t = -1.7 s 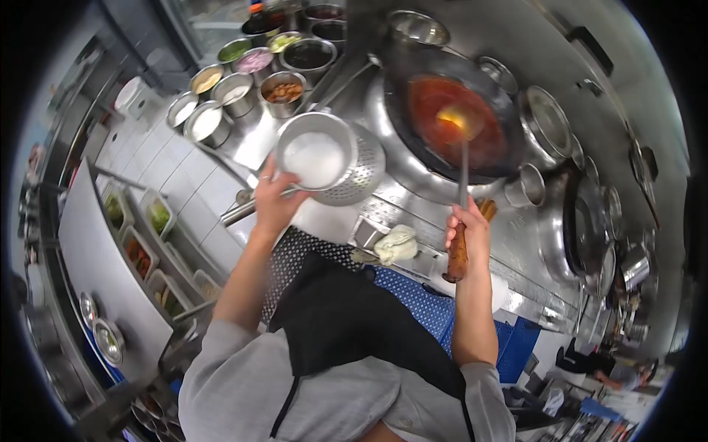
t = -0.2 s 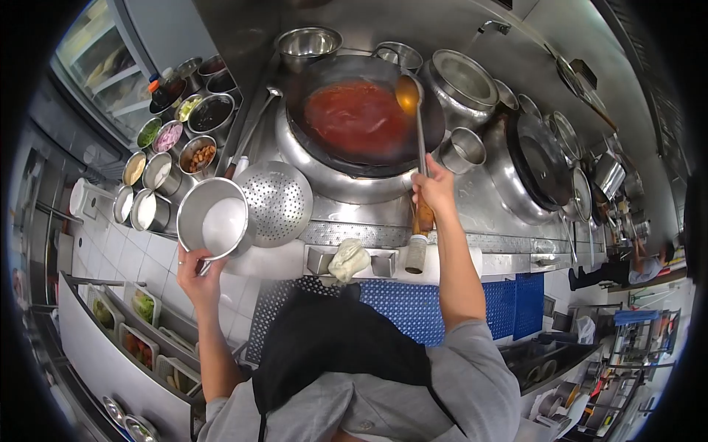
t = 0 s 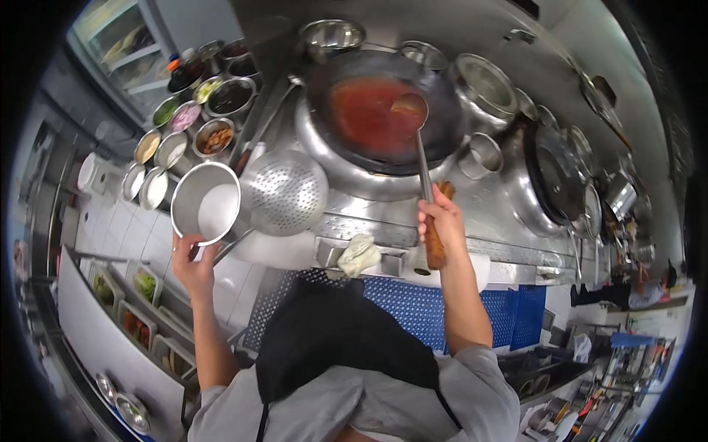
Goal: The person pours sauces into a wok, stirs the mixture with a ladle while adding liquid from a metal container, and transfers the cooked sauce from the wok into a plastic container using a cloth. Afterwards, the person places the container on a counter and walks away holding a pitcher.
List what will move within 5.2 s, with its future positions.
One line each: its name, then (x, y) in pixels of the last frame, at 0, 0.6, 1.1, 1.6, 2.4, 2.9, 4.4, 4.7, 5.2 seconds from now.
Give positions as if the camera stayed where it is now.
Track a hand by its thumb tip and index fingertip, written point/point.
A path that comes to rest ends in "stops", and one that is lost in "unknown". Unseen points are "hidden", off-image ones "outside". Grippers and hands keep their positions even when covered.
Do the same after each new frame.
large steel canister of white granules: (207, 204) (159, 196) (191, 179) stops
steel ladle with wooden handle: (424, 171) (408, 171) (405, 172) (405, 173) (431, 133) (405, 159) (433, 165) (433, 148) (431, 148)
crumpled off-white cloth: (358, 255) (358, 255) (358, 255) (358, 255) (361, 256) (368, 247) (383, 294) (404, 297) (400, 301)
left hand: (216, 242)/(203, 239) (170, 220)/(160, 223) (195, 204)/(187, 203) (271, 195)/(270, 174) (372, 253)/(368, 231) (367, 265)/(363, 236) (384, 299)/(388, 285) (404, 302)/(407, 298) (400, 303)/(400, 300)
right hand: (423, 202)/(430, 183) (411, 203)/(410, 198) (408, 197)/(408, 193) (405, 194)/(404, 178) (423, 158)/(436, 139) (422, 198)/(421, 167) (433, 187)/(431, 175) (444, 164)/(437, 154) (441, 169)/(440, 156)

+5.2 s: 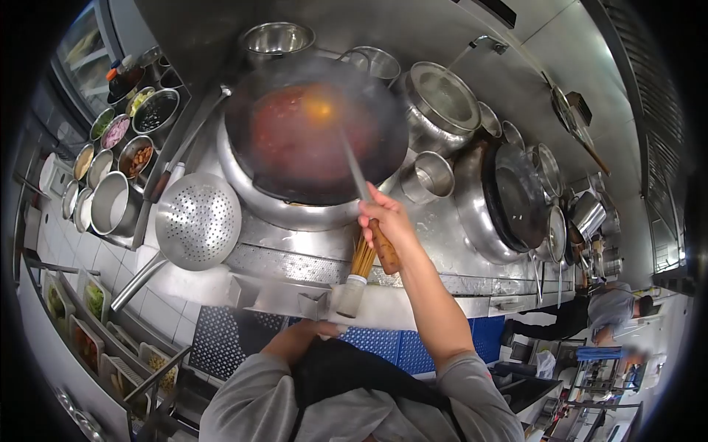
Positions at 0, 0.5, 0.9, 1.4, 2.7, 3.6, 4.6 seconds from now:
steel ladle with wooden handle: (356, 175) (328, 167) (304, 176) (311, 177) (329, 206) (329, 206) (349, 180)
crumpled off-white cloth: (337, 330) (211, 320) (166, 343) (191, 313) (313, 374) (141, 340) (136, 299)
round translucent plastic tub: hidden hidden hidden hidden outside (191, 223) (192, 221)
left hand: (335, 335)/(337, 331) (215, 329)/(213, 318) (182, 329)/(174, 322) (199, 322)/(191, 312) (292, 365)/(304, 351) (158, 351)/(159, 330) (145, 307)/(138, 288)
right hand: (361, 204)/(366, 184) (325, 192)/(333, 178) (292, 204)/(313, 189) (310, 202)/(315, 189) outside (203, 236)/(208, 230) (342, 213)/(340, 208)

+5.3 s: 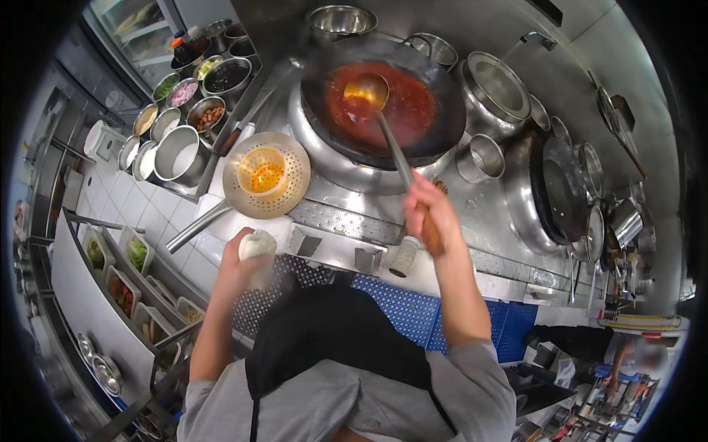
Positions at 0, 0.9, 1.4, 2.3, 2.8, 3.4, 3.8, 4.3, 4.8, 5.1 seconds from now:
steel ladle with wooden handle: (398, 158) (390, 158) (424, 163) (438, 190) (454, 202) (469, 266) (459, 289) (445, 301) stops
crumpled off-white cloth: (258, 250) (297, 214) (370, 159) (368, 162) (351, 196) (314, 252) (295, 266) (287, 270) stops
black wok with red sauce: (382, 103) (382, 103) (386, 104) (385, 102) (398, 116) (399, 142) (390, 145) (386, 138) (384, 133) (386, 129)
left hand: (267, 259)/(264, 245) (289, 187)/(304, 191) (371, 144)/(374, 145) (370, 148)/(370, 147) (355, 183)/(354, 182) (319, 240)/(319, 237) (298, 256)/(299, 252) (291, 261)/(291, 258) (291, 261)/(292, 255) (293, 257)/(294, 253)
right hand: (413, 186)/(410, 169) (392, 191)/(400, 173) (412, 218)/(415, 205) (422, 235)/(422, 229) (429, 261)/(436, 243) (431, 330)/(442, 312) (414, 355)/(434, 331) (399, 371)/(422, 349) stops

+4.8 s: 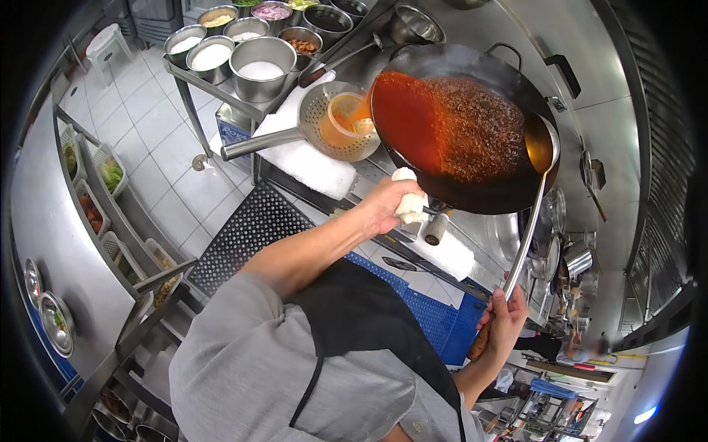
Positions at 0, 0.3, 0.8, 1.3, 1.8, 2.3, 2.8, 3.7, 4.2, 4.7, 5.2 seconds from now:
steel ladle with wooden handle: (527, 236) (529, 235) (530, 230) (530, 228) (531, 225) (533, 220) (530, 201) (495, 169) (499, 146) (457, 147) (490, 158)
crumpled off-white cloth: (409, 200) (411, 198) (412, 199) (412, 198) (411, 198) (410, 197) (413, 194) (412, 190) (409, 192) (403, 193) (398, 189)
black wok with red sauce: (465, 128) (466, 126) (465, 123) (463, 121) (463, 120) (467, 115) (474, 108) (473, 100) (478, 104) stops
right hand: (499, 287)/(505, 274) (500, 286)/(506, 273) (502, 282)/(507, 268) (502, 281)/(507, 268) (503, 280)/(508, 267) (504, 277)/(509, 262) (501, 251)/(511, 232) (473, 213)/(483, 194) (482, 183)/(491, 164) (452, 195)/(464, 170) (474, 201)/(484, 180)

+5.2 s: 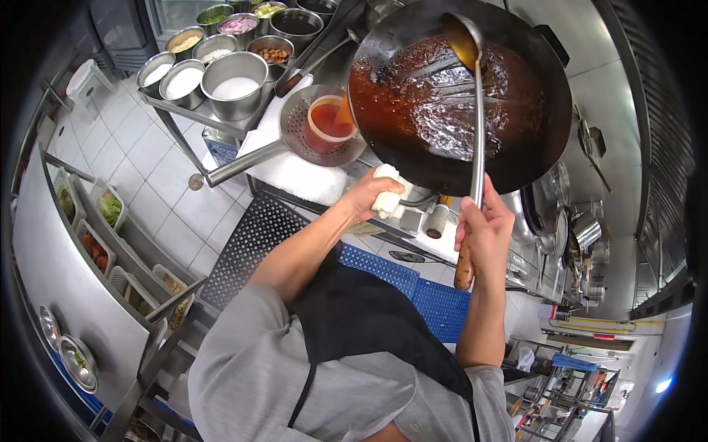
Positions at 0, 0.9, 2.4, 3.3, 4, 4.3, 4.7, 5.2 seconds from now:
steel ladle with wooden handle: (479, 149) (425, 177) (445, 164) (482, 183) (486, 214) (462, 180) (432, 192) (432, 191)
right hand: (466, 199)/(476, 172) (425, 243)/(435, 211) (442, 218)/(454, 187) (467, 251)/(482, 221) (467, 279)/(481, 250) (454, 244)/(466, 215) (434, 256)/(446, 224) (436, 255)/(444, 224)

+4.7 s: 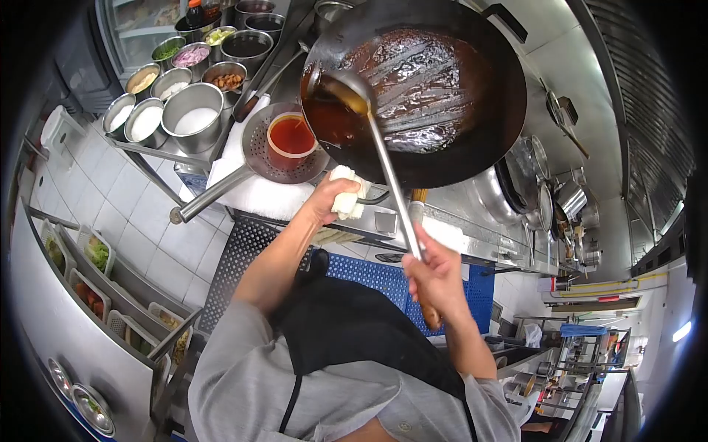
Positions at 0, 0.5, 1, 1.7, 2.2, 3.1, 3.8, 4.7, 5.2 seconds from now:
steel ladle with wooden handle: (394, 193) (394, 192) (393, 187) (404, 189) (380, 178) (380, 198) (384, 161) (389, 178) (420, 197)
crumpled off-white cloth: (347, 194) (348, 195) (345, 191) (343, 184) (342, 188) (341, 185) (338, 186) (339, 184) (340, 177)
left hand: (354, 186)/(359, 179) (355, 185)/(358, 179) (352, 182)/(356, 180) (350, 176)/(355, 172) (350, 179)/(358, 178) (348, 175)/(355, 173) (346, 175)/(351, 172) (346, 175)/(353, 174) (349, 169)/(353, 164)
right hand: (406, 257)/(414, 222) (407, 255)/(412, 223) (413, 252)/(418, 218) (420, 259)/(427, 224) (391, 242)/(396, 211) (392, 257)/(396, 222) (408, 219)/(411, 180) (395, 230)/(397, 199) (418, 250)/(422, 219)

